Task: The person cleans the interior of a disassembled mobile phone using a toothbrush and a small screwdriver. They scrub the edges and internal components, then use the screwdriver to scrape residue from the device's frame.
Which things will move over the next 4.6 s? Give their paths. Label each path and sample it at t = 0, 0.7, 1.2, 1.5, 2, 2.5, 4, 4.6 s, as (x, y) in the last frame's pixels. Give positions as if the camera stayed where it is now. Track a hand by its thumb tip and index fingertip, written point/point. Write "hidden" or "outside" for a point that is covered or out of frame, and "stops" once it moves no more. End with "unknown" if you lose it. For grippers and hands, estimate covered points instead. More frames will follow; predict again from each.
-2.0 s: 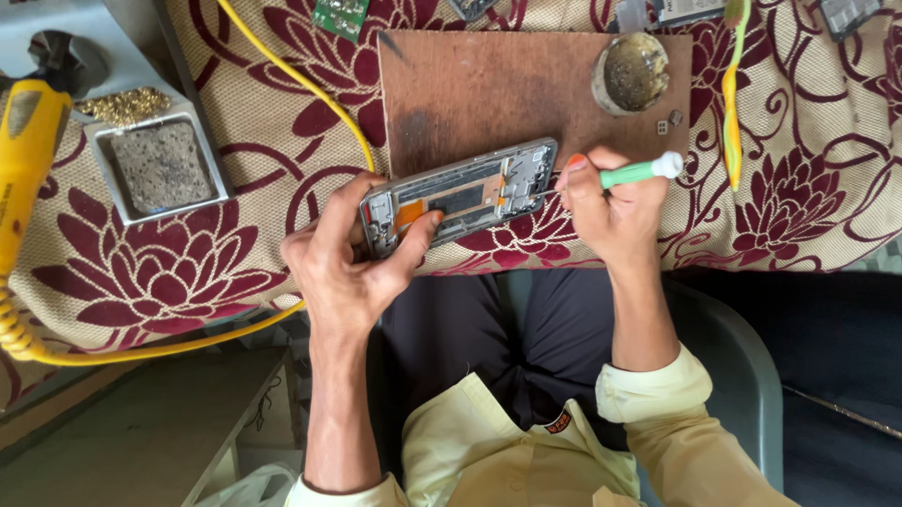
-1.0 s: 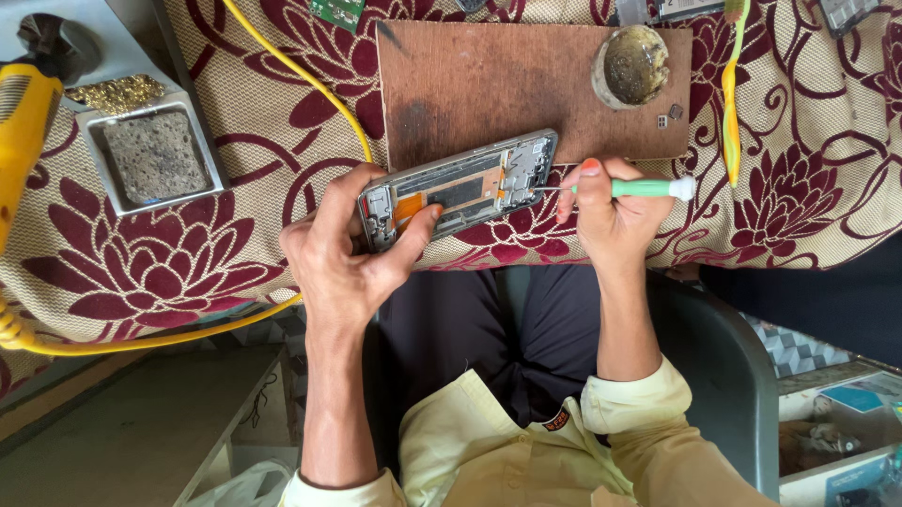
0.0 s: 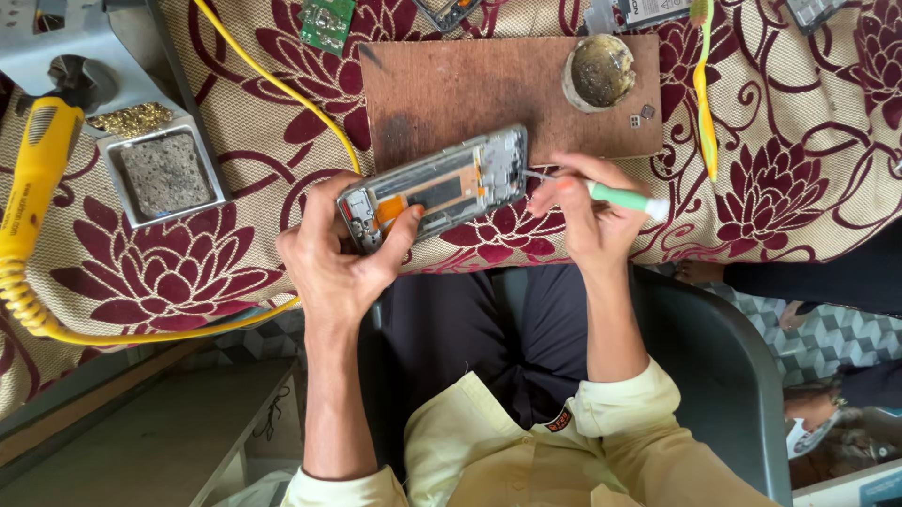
disassembled phone frame with orange flex cable: (434, 190) (424, 174) (414, 175) (410, 178) (413, 169) (420, 173) (407, 159) (413, 164)
small green and white screwdriver: (598, 192) (557, 187) (516, 180) (515, 177) (550, 196) (590, 195) (555, 214) (553, 183)
left hand: (411, 207)/(359, 179) (400, 201)/(349, 152) (393, 199)/(342, 147) (390, 196)/(335, 149) (393, 195)/(339, 153) (397, 198)/(348, 160) (392, 186)/(338, 149) (395, 189)/(342, 154)
right hand: (566, 182)/(556, 163) (511, 172)/(528, 171) (516, 191)/(513, 182) (514, 184)/(515, 181) (539, 192)/(537, 197) (564, 162)/(573, 176) (518, 191)/(538, 198) (512, 155)/(529, 158)

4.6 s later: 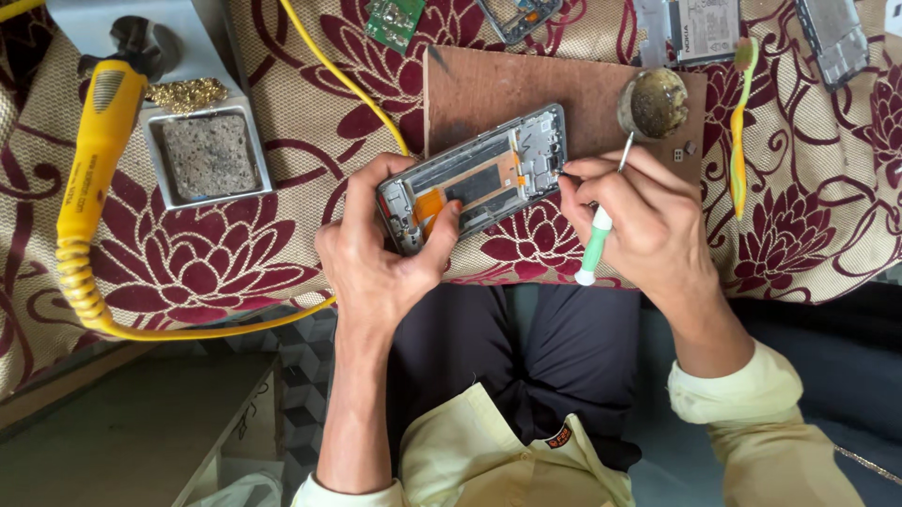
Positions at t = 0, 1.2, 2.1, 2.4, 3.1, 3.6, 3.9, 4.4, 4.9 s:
disassembled phone frame with orange flex cable: (472, 179) (467, 170) (464, 168) (460, 165) (484, 175) (482, 174) (482, 174) (482, 170) (485, 187)
small green and white screwdriver: (605, 215) (604, 200) (574, 200) (620, 224) (650, 249) (620, 235) (616, 230) (641, 224) (612, 194)
right hand: (564, 182)/(585, 188) (564, 176)/(589, 184) (559, 182)/(567, 191) (579, 202)/(607, 211) (643, 220)/(621, 217) (619, 235)/(601, 201) (621, 216)/(608, 210) (612, 221)/(628, 207) (617, 214)/(625, 182)

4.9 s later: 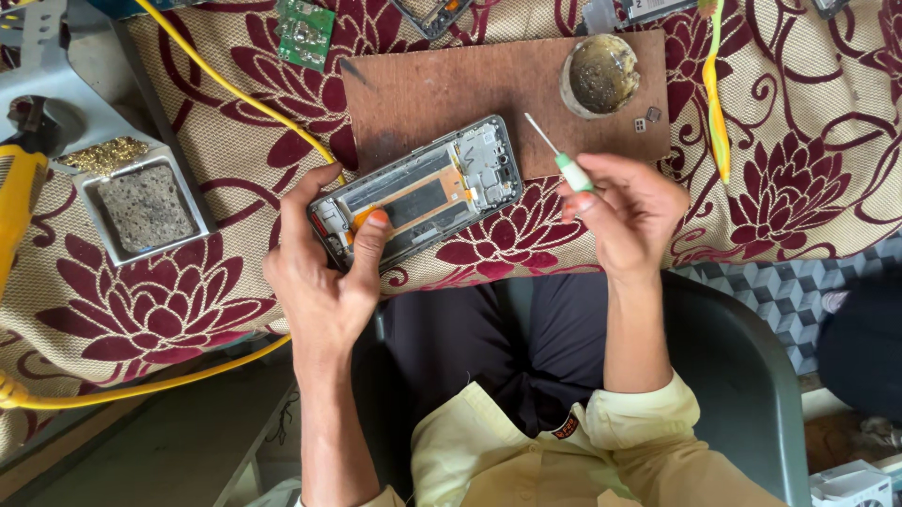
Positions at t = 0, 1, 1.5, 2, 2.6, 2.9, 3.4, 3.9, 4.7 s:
disassembled phone frame with orange flex cable: (417, 193) (421, 197) (423, 192) (421, 194) (428, 197) (432, 203) stops
small green and white screwdriver: (572, 172) (560, 176) (542, 178) (539, 181) (549, 178) (539, 182) (546, 191) (569, 202) (535, 232)
left hand: (383, 208)/(332, 170) (339, 205)/(341, 195) (301, 183)/(336, 215) (339, 182)/(338, 194) (397, 209)/(359, 180) (404, 216)/(369, 180) (400, 214)/(373, 182) (402, 218)/(376, 185) (391, 201)/(367, 223)
right hand: (581, 192)/(585, 156) (567, 176)/(567, 155) (538, 183)/(546, 162) (535, 190)/(542, 164) (550, 178)/(550, 154) (539, 188)/(542, 160) (552, 192)/(552, 173) (564, 207)/(581, 184) (518, 247)/(511, 220)

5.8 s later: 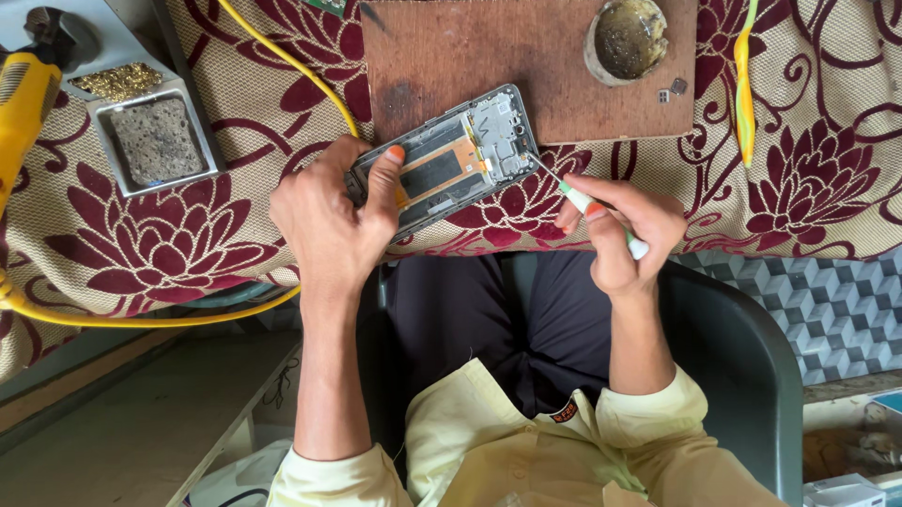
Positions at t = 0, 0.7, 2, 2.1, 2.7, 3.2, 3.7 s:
small green and white screwdriver: (589, 207) (570, 219) (585, 159) (578, 165) (582, 160) (564, 176) (525, 196)
right hand: (593, 207)/(577, 176) (567, 207)/(547, 195) (523, 150)/(523, 130) (518, 157)/(519, 138) (536, 152)/(532, 139) (567, 194)/(572, 154) (525, 197)/(518, 151)

